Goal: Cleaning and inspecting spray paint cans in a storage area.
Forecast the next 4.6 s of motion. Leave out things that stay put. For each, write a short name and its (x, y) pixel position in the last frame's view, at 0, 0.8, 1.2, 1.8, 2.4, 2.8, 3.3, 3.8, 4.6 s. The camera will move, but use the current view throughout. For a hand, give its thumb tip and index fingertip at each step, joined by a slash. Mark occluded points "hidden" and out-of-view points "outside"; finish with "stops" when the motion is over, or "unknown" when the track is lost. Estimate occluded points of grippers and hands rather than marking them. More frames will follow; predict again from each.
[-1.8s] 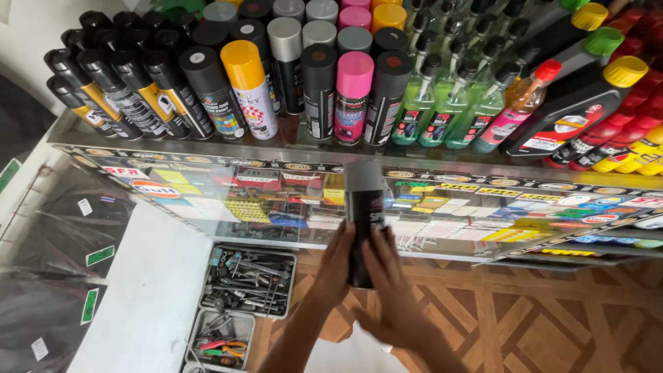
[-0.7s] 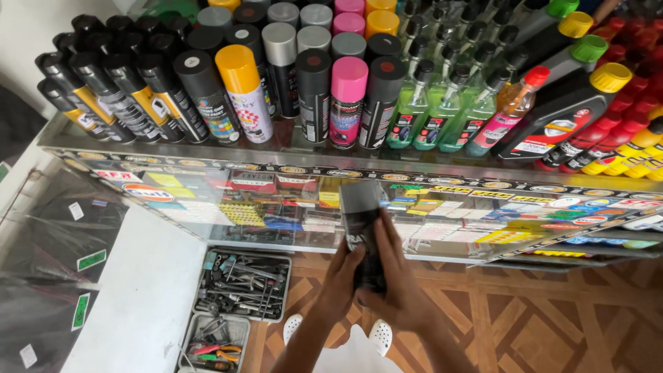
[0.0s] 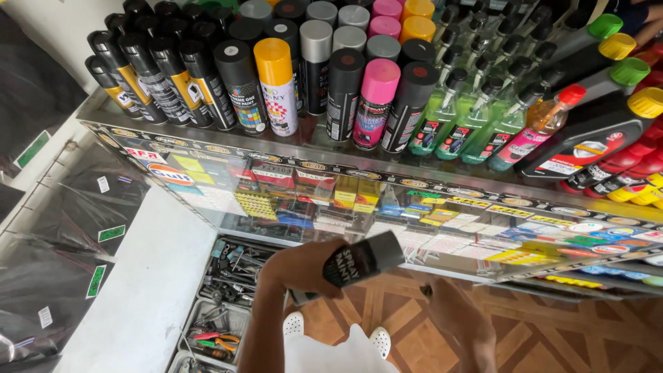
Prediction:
black spray paint can with grey cap: (349, 266) (382, 248) (367, 238) (375, 236) (369, 246) (361, 235) (361, 232) (366, 229) (341, 213)
small dark cloth: (426, 291) (410, 224) hidden hidden (394, 252) hidden hidden hidden (358, 276)
left hand: (330, 300)/(344, 256) (379, 252)/(386, 231) (352, 237)/(368, 229) (367, 237)/(375, 215) (364, 246)/(369, 229) (346, 237)/(364, 226) (347, 231)/(363, 214) (356, 233)/(371, 216) (340, 221)/(335, 201)
right hand: (432, 295)/(429, 298) (381, 280)/(407, 218) (371, 293)/(390, 237) (369, 282)/(394, 216) (358, 317)/(394, 255) (354, 304)/(354, 242) (361, 288)/(359, 230) (362, 260)/(368, 201) (351, 294)/(354, 239)

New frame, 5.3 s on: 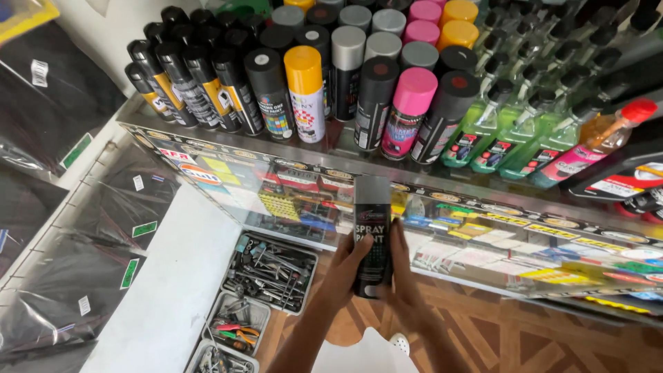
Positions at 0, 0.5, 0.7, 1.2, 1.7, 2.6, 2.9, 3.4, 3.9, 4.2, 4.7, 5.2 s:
black spray paint can with grey cap: (372, 236) (397, 241) (444, 265) (498, 292) (479, 257) (365, 231) (324, 213) (330, 201) (388, 215) (412, 236) (417, 244) (396, 240)
small dark cloth: (400, 299) (421, 305) hidden hidden hidden hidden (322, 275) (327, 263) (374, 281) (403, 293) (456, 314) (419, 294)
left hand: (367, 240)/(376, 231) (396, 246)/(391, 223) (439, 271)/(434, 246) (491, 293)/(488, 273) (470, 261)/(465, 240) (361, 237)/(367, 213) (324, 221)/(323, 197) (322, 205)/(337, 197) (383, 233)/(388, 212) (413, 247)/(403, 223) (419, 251)/(403, 225) (396, 242)/(389, 220)
right hand: (377, 284)/(390, 229) (407, 324)/(417, 260) (455, 286)/(470, 226) (516, 306)/(529, 248) (490, 333)/(499, 273) (361, 243)/(377, 182) (309, 288)/(331, 235) (312, 277)/(325, 223) (380, 266)/(395, 202) (422, 296)/(434, 234) (448, 339)/(439, 274) (419, 319)/(408, 247)

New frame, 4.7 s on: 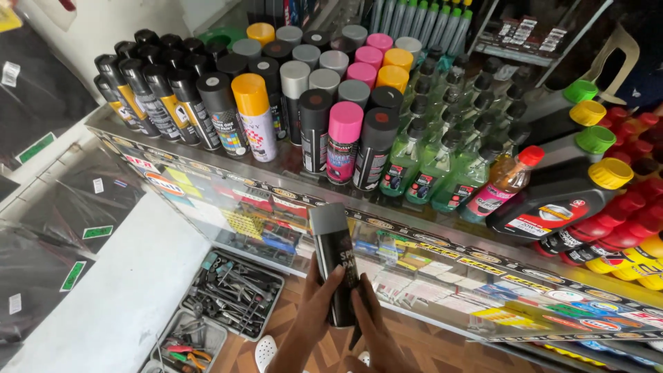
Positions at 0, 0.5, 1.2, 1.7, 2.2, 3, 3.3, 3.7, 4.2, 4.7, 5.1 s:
black spray paint can with grey cap: (337, 264) (312, 257) (277, 236) (267, 238) (318, 266) (307, 260) (303, 266) (298, 262) (295, 218) (261, 200) (263, 152)
small dark cloth: (355, 334) (334, 314) (311, 294) (288, 290) (347, 256) (327, 220) (305, 233) (326, 230) (334, 225) (269, 178) (308, 129)
left hand: (340, 272)/(333, 247) (318, 261)/(320, 241) (287, 242)/(284, 229) (290, 251)/(281, 224) (321, 289)/(328, 259) (315, 280)/(309, 257) (313, 293)/(312, 260) (311, 284)/(314, 256) (309, 244)/(300, 215) (289, 229)/(276, 199) (282, 179)/(265, 152)
right hand: (341, 357)/(349, 294) (305, 330)/(313, 263) (325, 277)/(315, 258) (321, 307)/(294, 264) (334, 274)/(345, 228) (288, 284)/(302, 232) (300, 267)/(285, 234) (306, 251)/(307, 213) (332, 226)/(329, 213) (268, 201)/(258, 184) (294, 140)/(281, 112)

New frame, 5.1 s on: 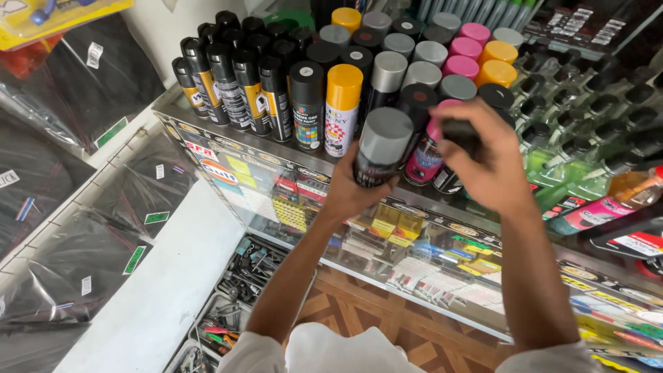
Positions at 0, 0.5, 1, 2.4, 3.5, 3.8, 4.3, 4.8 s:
black spray paint can with grey cap: (378, 154) (385, 134) (383, 121) (376, 116) stops
black spray paint can with silver cap: (383, 85) (383, 85) (383, 85) (383, 85) (386, 58) (386, 39) (419, 39) (482, 40)
small dark cloth: (460, 136) (408, 97) (397, 85) (388, 79) (394, 44) (401, 10) outside outside
left hand: (399, 185)/(380, 154) (397, 163)/(388, 123) (392, 147)/(369, 110) (370, 111)/(367, 85) (373, 109)/(383, 79) (370, 110)/(378, 83) (391, 85)/(369, 34) (471, 122)/(457, 48)
right hand: (436, 146)/(431, 115) (405, 135)/(389, 89) (403, 116)/(389, 85) (391, 107)/(386, 81) (399, 74)/(387, 44) (400, 47)/(394, 8) unknown

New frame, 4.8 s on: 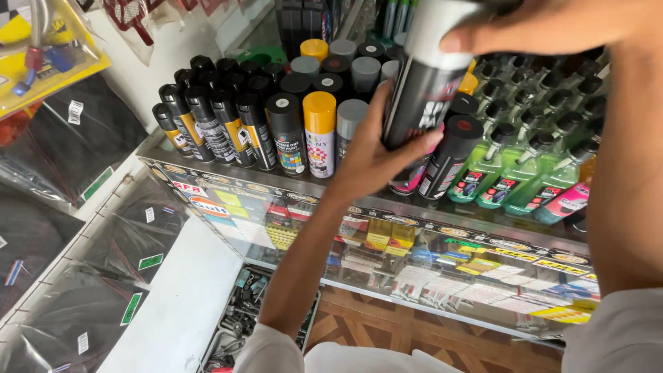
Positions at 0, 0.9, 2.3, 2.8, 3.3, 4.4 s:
black spray paint can with silver cap: (426, 78) (418, 226) (423, 243) (432, 249) (431, 253) (412, 255)
small dark cloth: (497, 8) (441, 240) hidden hidden hidden (439, 245)
left hand: (433, 143)/(409, 80) (395, 237)/(399, 210) (394, 267)/(398, 228) (397, 275)/(408, 231) (398, 278)/(404, 233) (402, 267)/(406, 245)
right hand: (459, 63)/(439, 39) (411, 298)/(429, 244) (403, 305)/(415, 252) (415, 293)/(431, 243) (420, 281)/(436, 226) (419, 306)/(430, 246)

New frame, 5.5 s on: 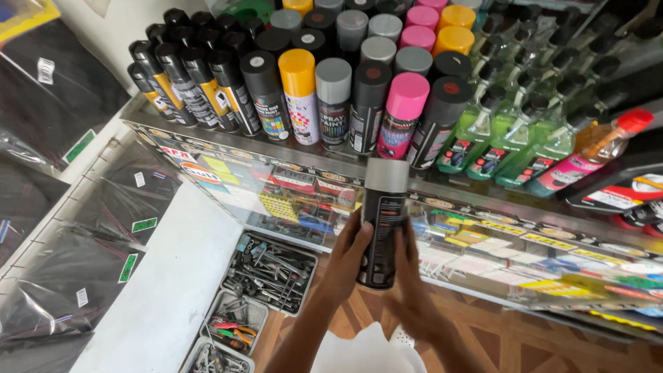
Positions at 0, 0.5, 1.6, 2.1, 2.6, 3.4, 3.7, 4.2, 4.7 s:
black spray paint can with silver cap: (382, 223) (366, 216) (374, 213) (388, 218) (389, 222) (364, 221) (345, 211) (354, 215) (363, 223)
small dark cloth: (406, 230) hidden hidden (411, 189) (409, 190) (393, 233) (387, 247) (377, 276) (431, 242)
left hand: (368, 228)/(373, 209) (363, 226)/(368, 206) (351, 219)/(374, 216) (369, 220)/(386, 213) (372, 227)/(386, 216) (358, 225)/(363, 220) (355, 218)/(355, 205) (378, 230)/(367, 206) (384, 246)/(365, 216)
right hand: (381, 289)/(395, 230) (372, 307)/(377, 250) (365, 296)/(372, 240) (381, 248)/(397, 187) (392, 242)/(402, 187) (373, 265)/(374, 210) (393, 273)/(388, 231) (397, 277)/(384, 251) (438, 265)/(423, 234)

